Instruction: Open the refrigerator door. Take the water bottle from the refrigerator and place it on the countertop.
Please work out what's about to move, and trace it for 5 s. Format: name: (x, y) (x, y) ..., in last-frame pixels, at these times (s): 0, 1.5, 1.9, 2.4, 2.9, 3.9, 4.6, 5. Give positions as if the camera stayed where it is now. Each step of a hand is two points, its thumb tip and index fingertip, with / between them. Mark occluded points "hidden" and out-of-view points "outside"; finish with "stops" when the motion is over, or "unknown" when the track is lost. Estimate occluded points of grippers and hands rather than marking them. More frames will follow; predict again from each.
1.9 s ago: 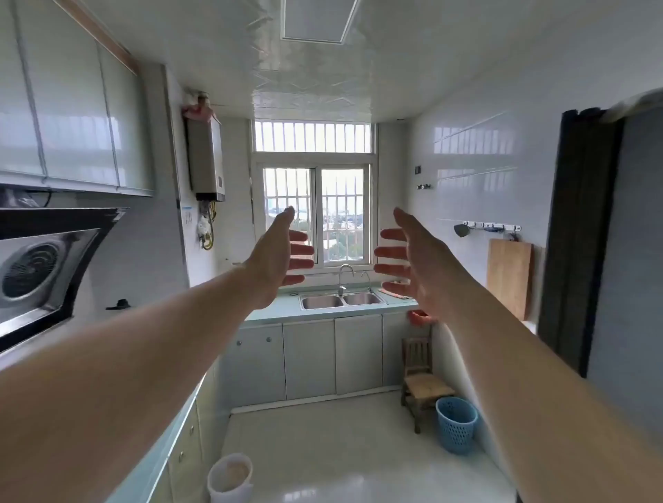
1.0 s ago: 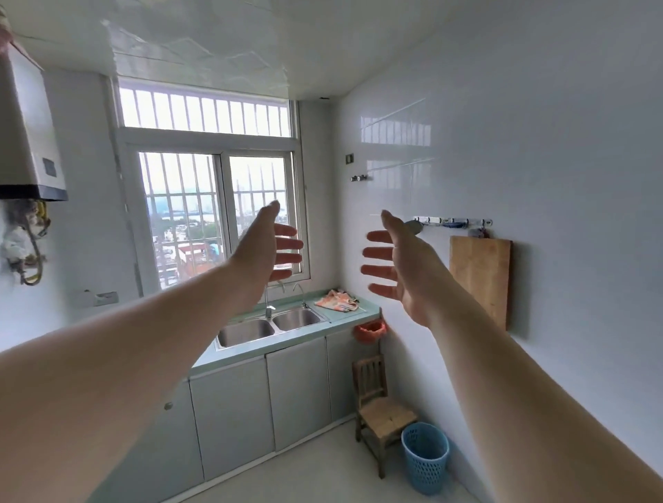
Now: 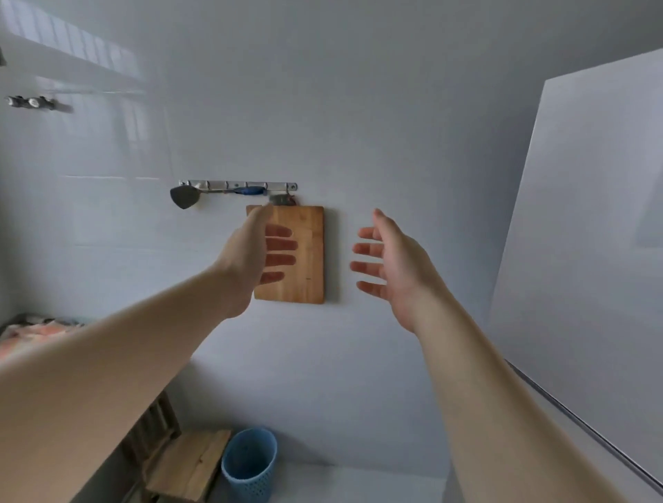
upper refrigerator door: (585, 254) (585, 254) (585, 254) (590, 207) (567, 200) (470, 246) (587, 291) outside
left hand: (269, 208)/(293, 235) (467, 217)/(481, 234) (475, 229)/(494, 245) (482, 234)/(508, 254) (470, 235)/(496, 255) (405, 246)/(427, 281) (504, 289)/(571, 258) (528, 342)/(633, 326)
right hand: (375, 213)/(355, 237) (485, 212)/(484, 224) (493, 247)/(501, 235) (502, 257)/(511, 238) (473, 266)/(497, 240) (381, 294)/(406, 269) (473, 318)/(545, 277) (547, 395)/outside

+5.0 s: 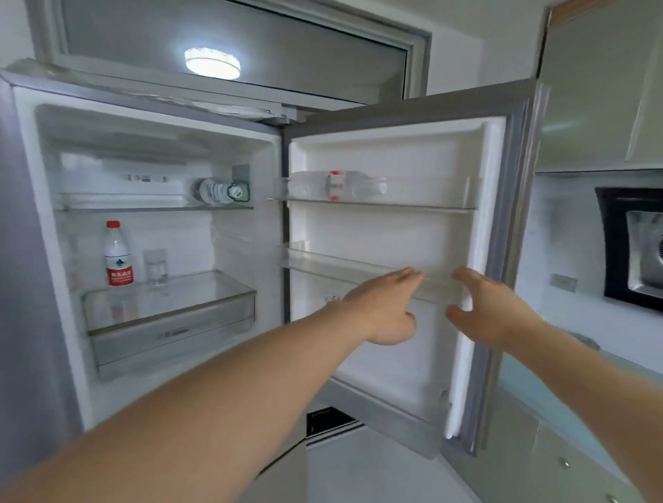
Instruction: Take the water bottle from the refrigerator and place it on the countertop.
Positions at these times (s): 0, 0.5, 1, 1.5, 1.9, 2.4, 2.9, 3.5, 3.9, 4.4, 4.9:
upper refrigerator door: (399, 259) (287, 237) stops
small red-capped water bottle: (118, 258) (118, 258) (118, 258) (118, 258) (118, 258) (117, 258) (135, 262) (149, 272) (171, 274) (263, 289) outside
left hand: (406, 309)/(419, 267) (234, 319)/(241, 312) (159, 259)/(161, 263) (136, 245)/(126, 247) (145, 234)/(93, 228) (134, 239)/(115, 233) (150, 250)/(140, 246) (150, 252)/(153, 248) (171, 248)/(175, 248) (265, 255)/(273, 256) outside
right hand: (448, 310)/(456, 274) (333, 276)/(347, 255) (208, 255)/(212, 238) (175, 243)/(183, 233) (168, 243)/(177, 233) (171, 251)/(180, 241) (162, 254)/(165, 245) (165, 269)/(175, 244) (173, 280)/(196, 251) (265, 298)/(301, 260) outside

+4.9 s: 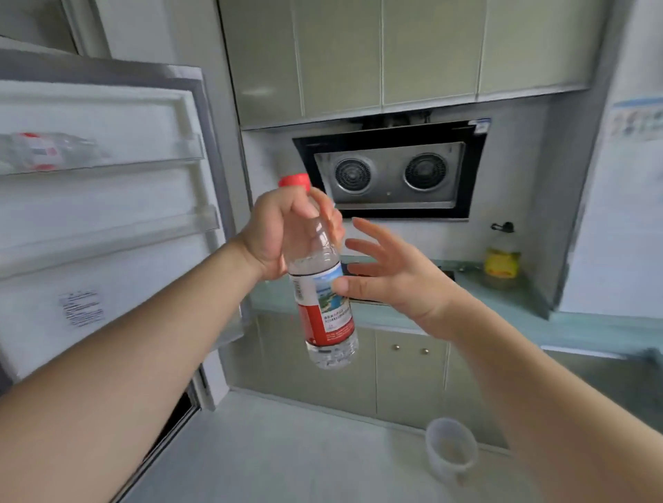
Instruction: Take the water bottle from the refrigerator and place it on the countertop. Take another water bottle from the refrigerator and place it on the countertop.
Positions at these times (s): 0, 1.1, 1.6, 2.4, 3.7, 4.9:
small red-capped water bottle: (318, 275) outside outside outside outside outside
left hand: (324, 222)/(332, 224) outside outside outside outside outside
right hand: (334, 290)/(350, 219) outside outside outside outside outside

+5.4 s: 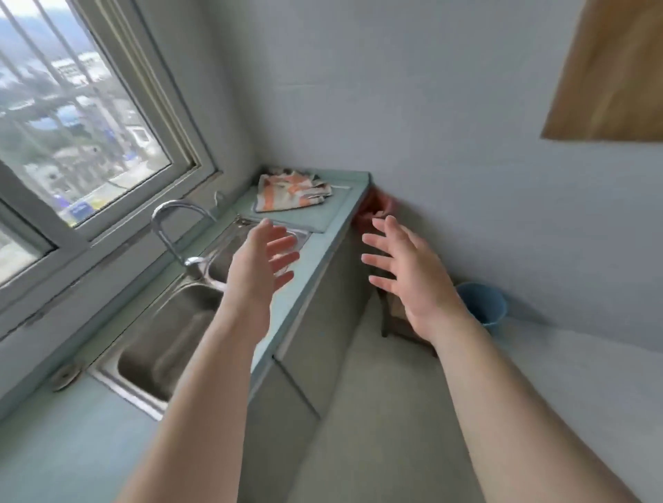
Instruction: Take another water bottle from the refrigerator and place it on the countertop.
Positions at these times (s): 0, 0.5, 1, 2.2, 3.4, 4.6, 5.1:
left hand: (267, 224)/(291, 231) outside outside unknown
right hand: (389, 216)/(372, 218) outside outside unknown

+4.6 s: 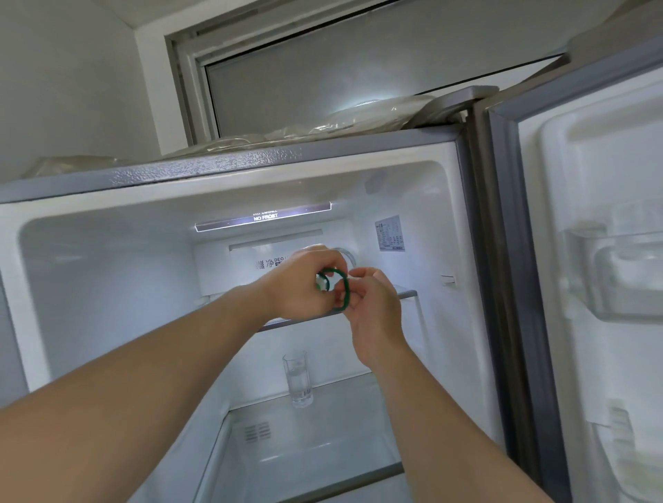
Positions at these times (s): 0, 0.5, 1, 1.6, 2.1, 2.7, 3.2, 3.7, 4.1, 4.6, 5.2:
large water bottle with green handle: (331, 268) (322, 273) (308, 280) (270, 291) (216, 320) outside hidden hidden hidden hidden hidden
left hand: (339, 297)/(341, 284) (292, 329)/(286, 319) (280, 286)/(256, 295) (223, 290)/(205, 288) (135, 316)/(99, 309) unknown
right hand: (350, 293)/(347, 279) (346, 297)/(332, 275) (322, 305)/(311, 266) (239, 336)/(244, 269) (205, 356)/(222, 282) outside/(4, 340) unknown

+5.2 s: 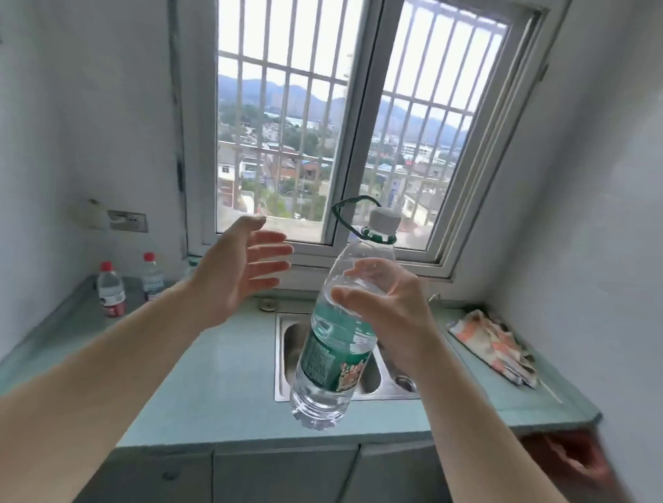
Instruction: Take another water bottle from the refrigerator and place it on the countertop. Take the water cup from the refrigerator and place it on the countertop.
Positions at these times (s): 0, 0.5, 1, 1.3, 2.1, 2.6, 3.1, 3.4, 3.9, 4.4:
large water bottle with green handle: (341, 324) (200, 249) (164, 251) (164, 253) (227, 251) (232, 255) (228, 253) (228, 253) (228, 253) hidden
left hand: (260, 222)/(286, 241) (86, 203)/(114, 219) (59, 223)/(84, 236) (94, 232)/(113, 244) (170, 238)/(180, 247) (181, 240)/(189, 248) (185, 241)/(193, 249) (190, 237)/(199, 246) (218, 241)/(231, 254) (344, 274)/(363, 297)
right hand: (335, 296)/(351, 270) (188, 250)/(200, 233) (163, 259)/(179, 245) (172, 263)/(194, 253) (221, 259)/(238, 253) (222, 264)/(237, 256) (226, 258)/(245, 255) (248, 247)/(248, 249) (276, 262)/(270, 268) (425, 367)/(415, 365)

